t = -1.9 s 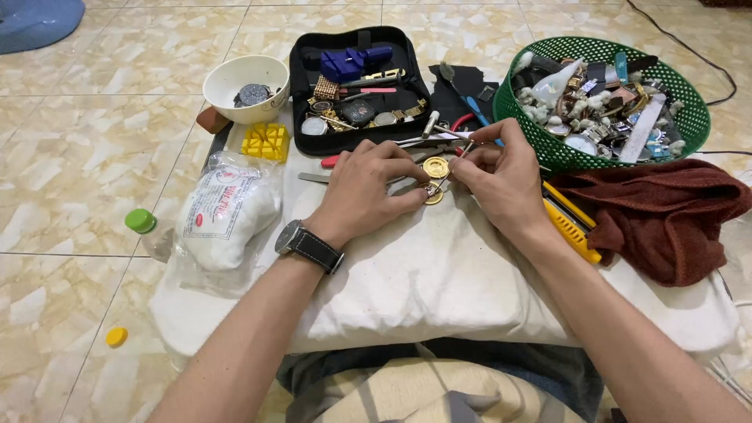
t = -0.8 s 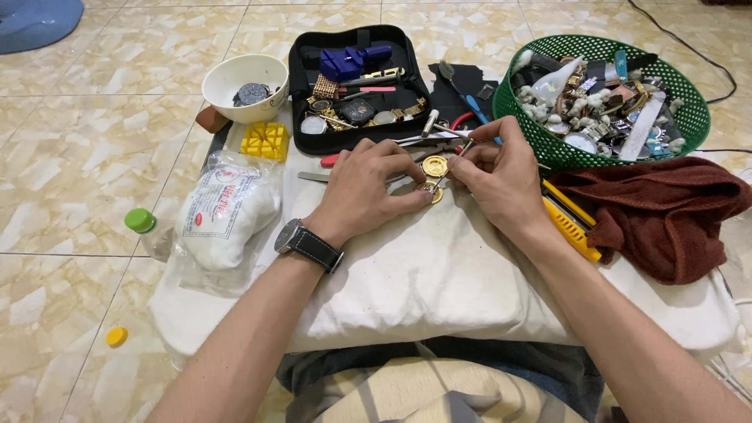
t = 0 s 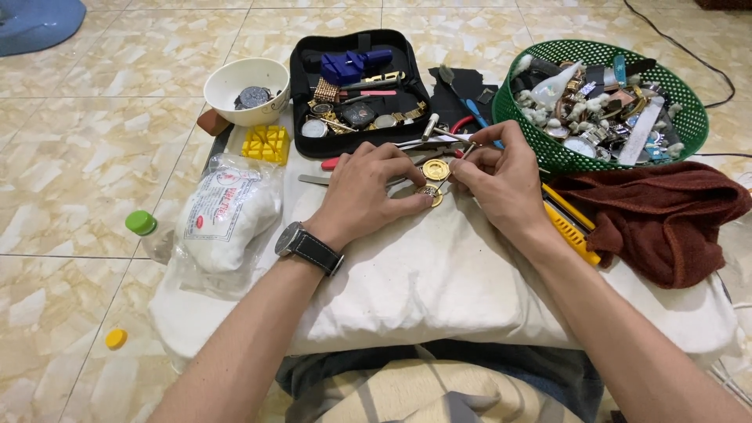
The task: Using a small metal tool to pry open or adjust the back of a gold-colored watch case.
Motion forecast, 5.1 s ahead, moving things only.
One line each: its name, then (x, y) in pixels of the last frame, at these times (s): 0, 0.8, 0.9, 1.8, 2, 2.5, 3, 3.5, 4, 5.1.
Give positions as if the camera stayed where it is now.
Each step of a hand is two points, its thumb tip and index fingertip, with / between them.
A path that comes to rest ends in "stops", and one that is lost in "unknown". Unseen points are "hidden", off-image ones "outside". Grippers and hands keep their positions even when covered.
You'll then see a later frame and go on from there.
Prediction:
right hand: (455, 167)/(469, 140) (439, 182)/(442, 140) (437, 182)/(437, 154) (449, 166)/(450, 157) (449, 171)/(450, 161) (452, 170)/(453, 160) (449, 169)/(451, 160) stops

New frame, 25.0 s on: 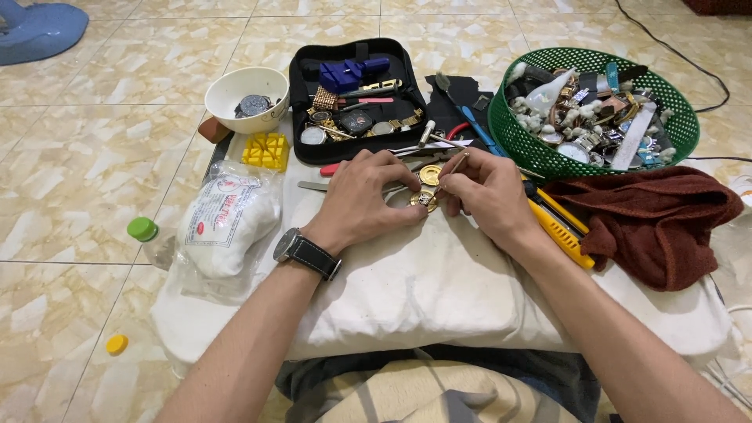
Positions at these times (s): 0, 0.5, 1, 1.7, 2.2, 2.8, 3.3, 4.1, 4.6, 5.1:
right hand: (445, 182)/(437, 177) (442, 177)/(435, 173) (442, 180)/(433, 174) (443, 181)/(435, 176) (443, 183)/(434, 177) (444, 176)/(438, 174) (445, 174)/(445, 150) (441, 175)/(453, 139) (440, 174)/(455, 140) (439, 176)/(447, 141)

